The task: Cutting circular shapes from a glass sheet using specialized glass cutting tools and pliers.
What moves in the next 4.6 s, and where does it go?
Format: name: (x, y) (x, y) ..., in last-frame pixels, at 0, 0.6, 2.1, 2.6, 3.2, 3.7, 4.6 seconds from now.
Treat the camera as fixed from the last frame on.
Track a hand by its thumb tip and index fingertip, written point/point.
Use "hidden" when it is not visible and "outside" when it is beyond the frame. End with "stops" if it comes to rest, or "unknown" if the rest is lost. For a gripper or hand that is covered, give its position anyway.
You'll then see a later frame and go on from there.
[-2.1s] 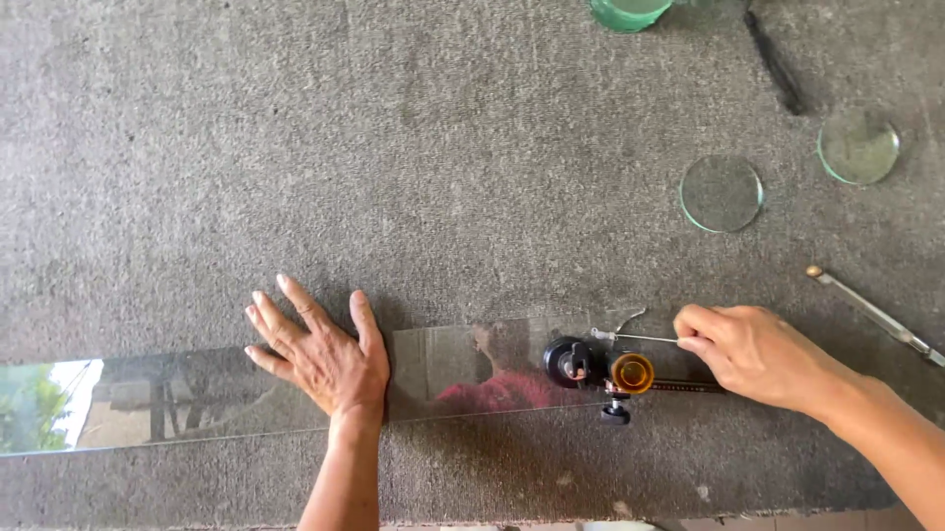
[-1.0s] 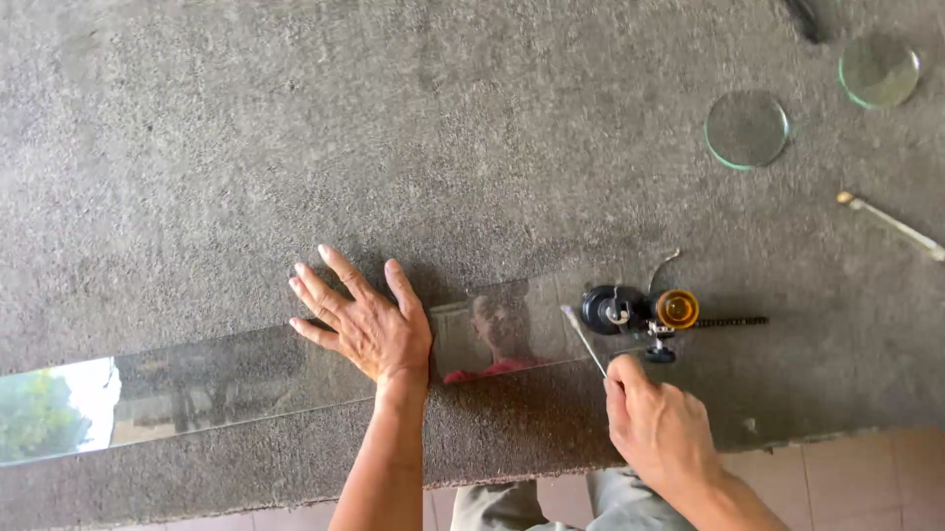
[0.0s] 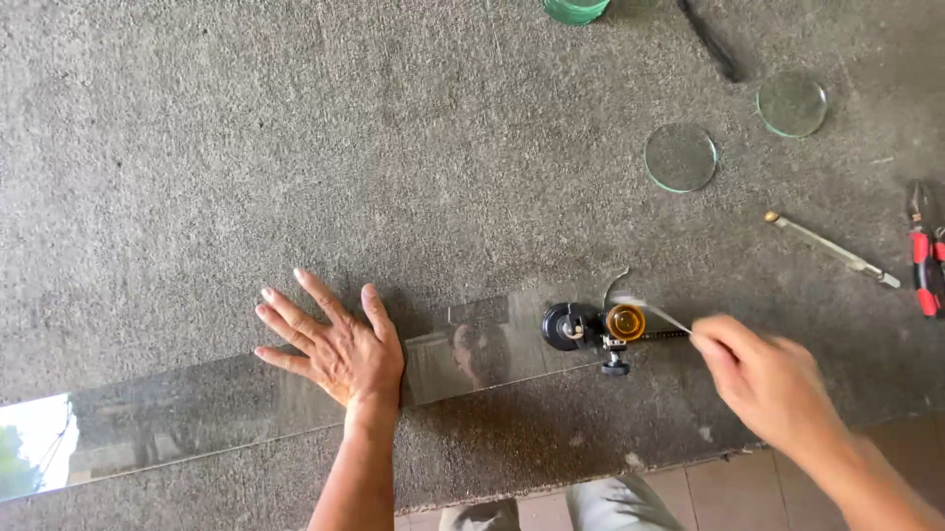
black circle glass cutter with orange knob: (604, 327) (604, 327) (584, 354) (494, 414) (537, 329) (615, 327) (622, 349)
thin oil swab with white tip: (663, 316) (688, 184) (705, 185) stops
left hand: (372, 289)/(299, 273) (376, 296)/(301, 285) (384, 295)/(302, 291) (371, 301)/(276, 304) (382, 305)/(279, 309) (381, 303)/(278, 299) (570, 377)/(541, 308)
right hand: (703, 347)/(702, 337) (724, 210)/(733, 200) (551, 440)/(570, 444) (532, 387)/(473, 343) (529, 315)/(517, 219) (640, 321)/(710, 261) (605, 339)/(606, 301)

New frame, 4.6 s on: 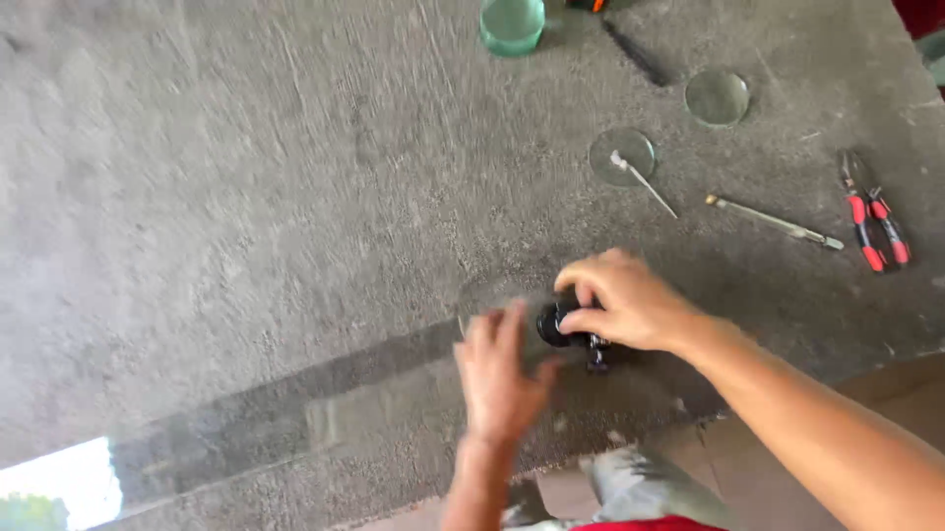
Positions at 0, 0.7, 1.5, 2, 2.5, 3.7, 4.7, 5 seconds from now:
black circle glass cutter with orange knob: (582, 327) (592, 338) (454, 208) (440, 192) stops
pen-style glass cutter with brass end: (774, 221) (774, 221) (759, 381) (666, 334) (633, 358) (619, 401) (625, 384) (670, 353)
left hand: (544, 362)/(512, 303) (572, 348)/(558, 307) (444, 225)/(387, 206) (386, 305)/(311, 286) (389, 301)/(317, 283) (385, 301)/(313, 282) (371, 306)/(301, 289) (451, 401)/(457, 394)
right hand: (570, 325)/(568, 291) (583, 325)/(588, 297) (726, 372)/(725, 370) (643, 356)/(637, 357) (629, 373)/(637, 367) (584, 382)/(587, 376) (607, 376)/(609, 376) (642, 339)/(629, 333)

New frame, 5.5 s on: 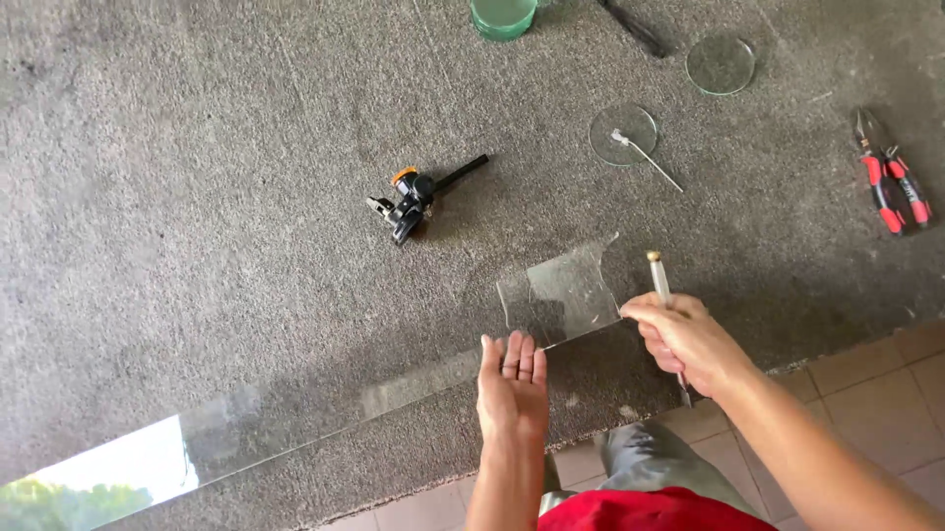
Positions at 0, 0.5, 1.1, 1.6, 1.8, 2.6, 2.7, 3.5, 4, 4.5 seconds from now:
pen-style glass cutter with brass end: (670, 324) (604, 369) (624, 349) (648, 344) (649, 318) (742, 208) stops
red and black pliers: (886, 170) (886, 170) (886, 170) (886, 170) (886, 170) (847, 175) (848, 190) (726, 472) (726, 476) (720, 500)
long glass strip: (310, 409) (296, 421) (284, 415) (343, 375) stops
clear round glass piece: hidden hidden (612, 284) (628, 310) (580, 316) (602, 329) (614, 326) (681, 358) (678, 364) (683, 373)
left hand: (479, 343)/(500, 339) (493, 355)/(517, 359) (496, 343)/(520, 347) (590, 325)/(605, 332) (572, 324)/(575, 321) (586, 332)/(586, 337) (598, 332)/(596, 339) (673, 364)/(631, 328) (673, 368)/(629, 330) (668, 369)/(655, 371)
right hand: (634, 308)/(636, 319) (575, 344)/(586, 373) (594, 332)/(611, 363) (635, 360)/(649, 377) (665, 328)/(665, 334) (837, 219)/(854, 214) (838, 234)/(841, 237) (711, 508)/(705, 489) (708, 494)/(715, 496) (705, 525)/(704, 518)

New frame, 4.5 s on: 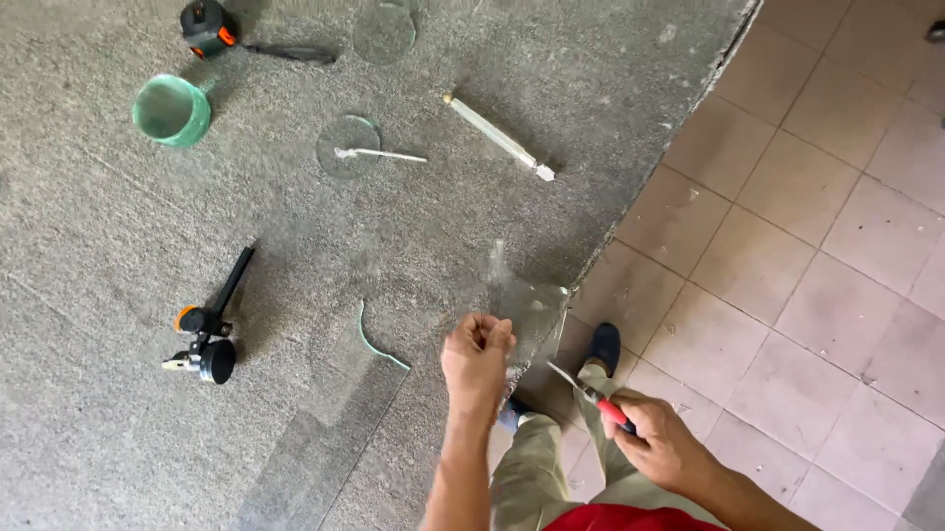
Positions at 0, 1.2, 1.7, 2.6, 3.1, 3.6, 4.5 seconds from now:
red and black pliers: (608, 409) (639, 382) (631, 385) (606, 360) (659, 373) (650, 376) (545, 68)
clear round glass piece: (524, 317) (529, 308) (522, 312) (507, 316) (500, 313) (486, 331) (436, 228)
left hand: (507, 324)/(502, 330) (514, 311)/(466, 281) (514, 310)/(482, 292) (508, 308)/(460, 260) (500, 302)/(465, 270) (468, 315)/(457, 320) (444, 244)/(441, 244)
right hand: (618, 429)/(613, 424) (634, 403)/(629, 386) (650, 410)/(639, 399) (633, 378)/(628, 374) (671, 391)/(673, 394) (651, 388)/(650, 384) (496, 183)/(481, 118)

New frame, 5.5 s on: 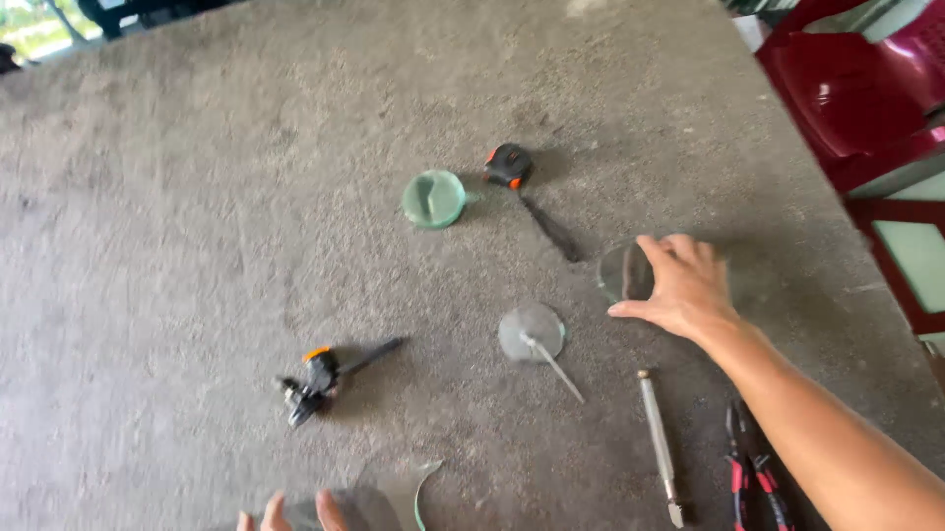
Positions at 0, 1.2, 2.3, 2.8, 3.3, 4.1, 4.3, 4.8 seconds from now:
black circle glass cutter with orange knob: (322, 379) (420, 445) (491, 507) (491, 517) (490, 527) (486, 503) (486, 514) outside
clear round glass piece: (631, 271) (664, 239) stops
right hand: (619, 315)/(643, 243) (467, 448)/(470, 433) (574, 487)/(571, 477) unknown

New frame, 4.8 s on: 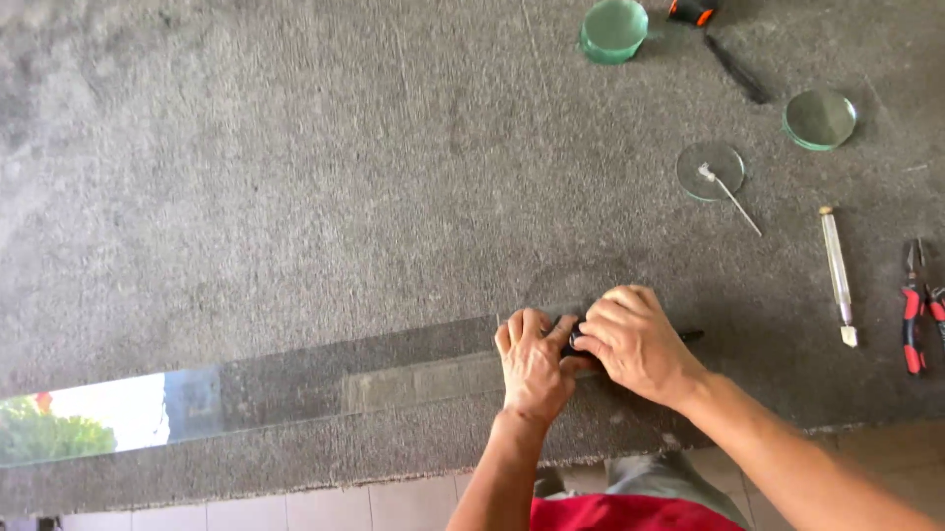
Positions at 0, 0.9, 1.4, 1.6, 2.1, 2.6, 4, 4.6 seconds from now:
black circle glass cutter with orange knob: (579, 339) (613, 341) stops
thin oil swab with white tip: (732, 199) (732, 199) (745, 193) outside outside (903, 402) hidden (522, 389)
left hand: (586, 360)/(576, 318) (530, 395)/(500, 327) unknown
right hand: (577, 347)/(586, 339) (621, 285)/(629, 289) (756, 218)/(759, 223) outside outside (878, 448)/(876, 454) (766, 331)/(744, 333) (545, 436)/(545, 439)

